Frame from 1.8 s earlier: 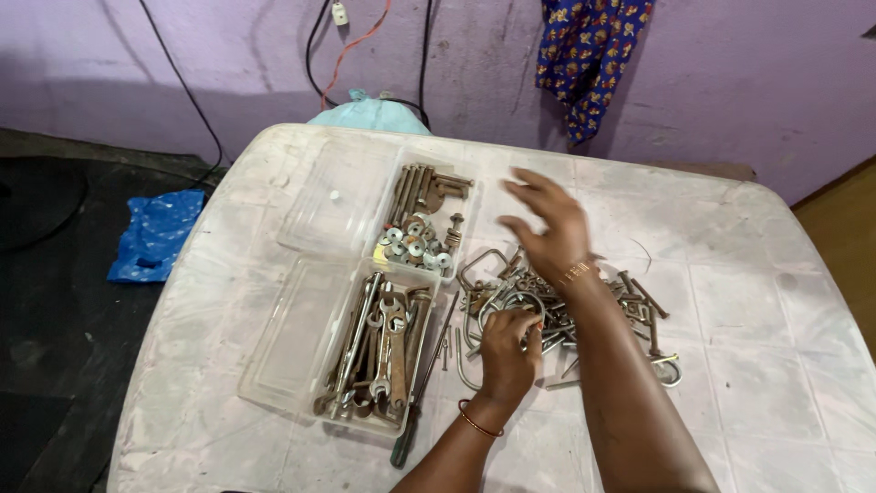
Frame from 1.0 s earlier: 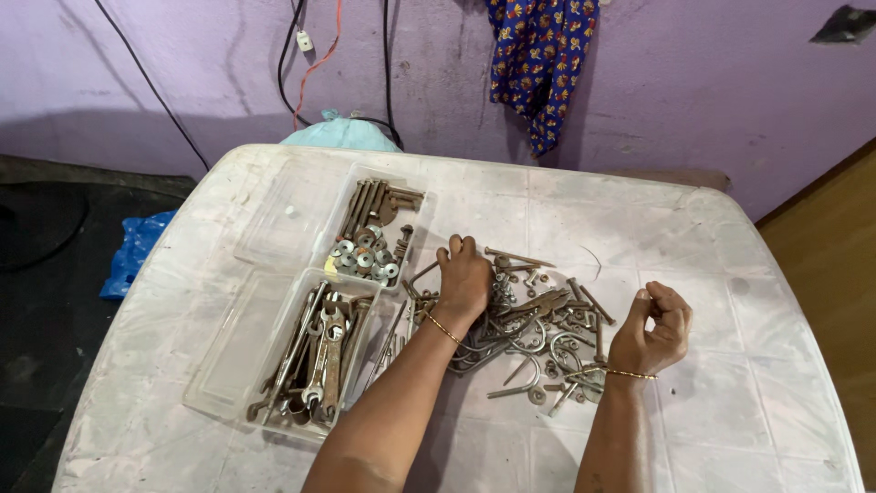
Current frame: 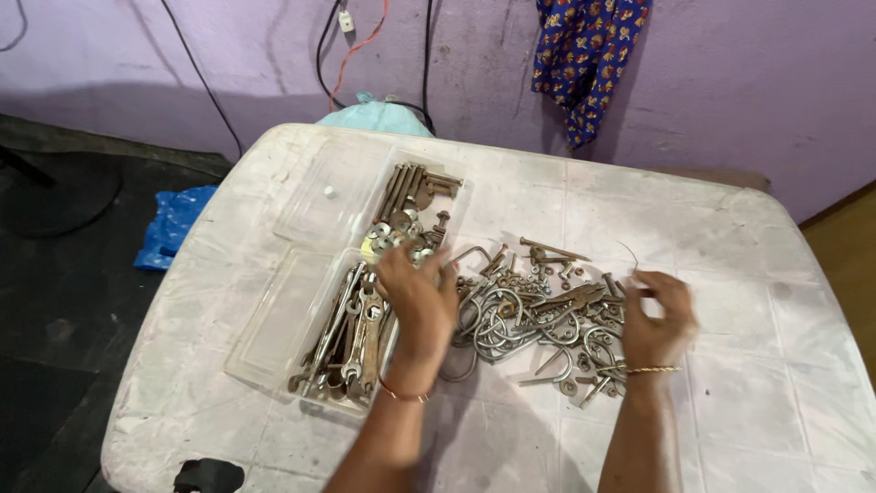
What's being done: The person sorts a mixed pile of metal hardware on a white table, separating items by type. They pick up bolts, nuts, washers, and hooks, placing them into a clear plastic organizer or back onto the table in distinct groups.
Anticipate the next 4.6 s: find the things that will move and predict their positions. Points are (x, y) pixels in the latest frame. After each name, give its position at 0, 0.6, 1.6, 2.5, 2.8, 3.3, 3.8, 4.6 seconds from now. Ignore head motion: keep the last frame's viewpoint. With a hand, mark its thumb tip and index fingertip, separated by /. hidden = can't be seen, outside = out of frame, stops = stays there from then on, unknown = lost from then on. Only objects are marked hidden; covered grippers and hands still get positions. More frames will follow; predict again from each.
rusty pliers: (578, 296) (578, 296) (578, 296) (578, 296) (578, 296) (578, 296) (577, 296) (603, 289)
left hand: (456, 264)/(447, 249) (460, 301)/(462, 290) (483, 296)/(485, 282) (511, 283)/(509, 281) (492, 270)/(499, 272) (478, 305)/(475, 297) (467, 300)/(463, 282) (463, 300)/(461, 284)
right hand: (630, 277)/(636, 271) (504, 306)/(504, 303) (636, 316)/(639, 305) (652, 319)/(656, 310) (650, 318)/(654, 309) (645, 321)/(647, 312) (540, 330)/(546, 318) (521, 360)/(524, 353)

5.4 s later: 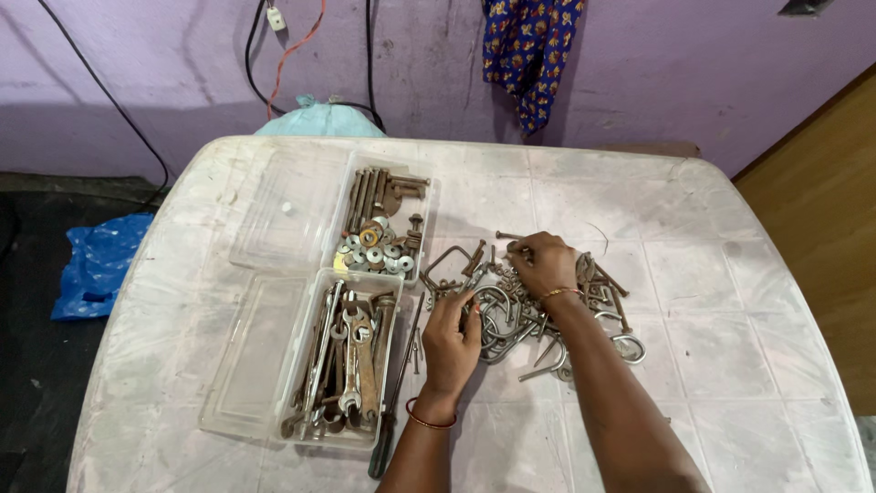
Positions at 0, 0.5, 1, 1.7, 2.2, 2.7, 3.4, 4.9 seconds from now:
small steel washer: (474, 300) (509, 317) (511, 318) (505, 316) (506, 317) (504, 315) (493, 312) (478, 299)
thick rusty washer: hidden hidden hidden hidden (558, 317) (564, 310) (573, 294) (406, 221)
long thin screw: (653, 376) (653, 376) (631, 390) (606, 307) hidden hidden hidden hidden
left hand: (475, 307)/(469, 289) (500, 323)/(505, 308) (500, 321)/(504, 309) (494, 320)/(496, 308) (495, 320)/(499, 310) (494, 319)/(496, 308) (482, 320)/(484, 305) (468, 309)/(469, 296)
right hand: (507, 254)/(512, 249) (559, 320)/(562, 296) (646, 406)/(651, 395) (594, 311)/(599, 293) (562, 328)/(569, 307) (564, 322)/(565, 302) (582, 312)/(583, 283) (589, 263)/(585, 254)

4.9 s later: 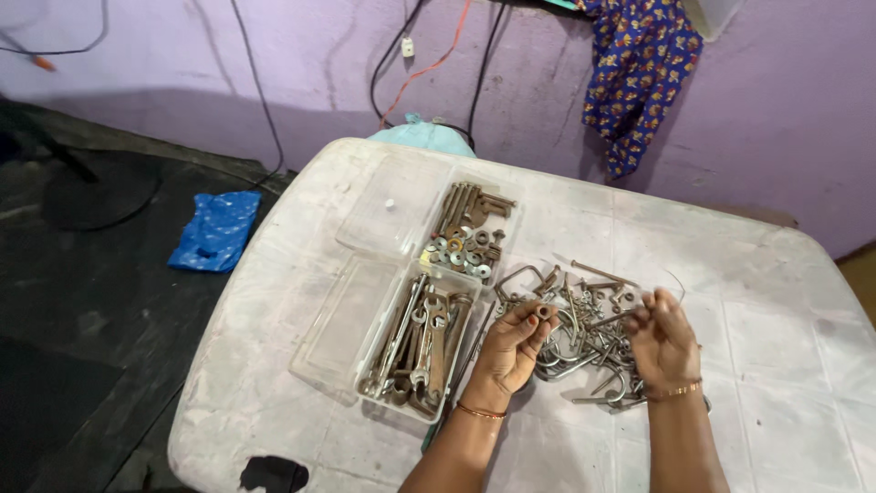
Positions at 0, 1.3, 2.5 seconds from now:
small steel washer: (545, 312) (550, 152) hidden
left hand: (533, 320)/(536, 308) (578, 147)/(574, 134) (531, 308)/(532, 306)
right hand: (661, 303)/(658, 294) (673, 335)/(660, 312) (707, 344)/(676, 319)

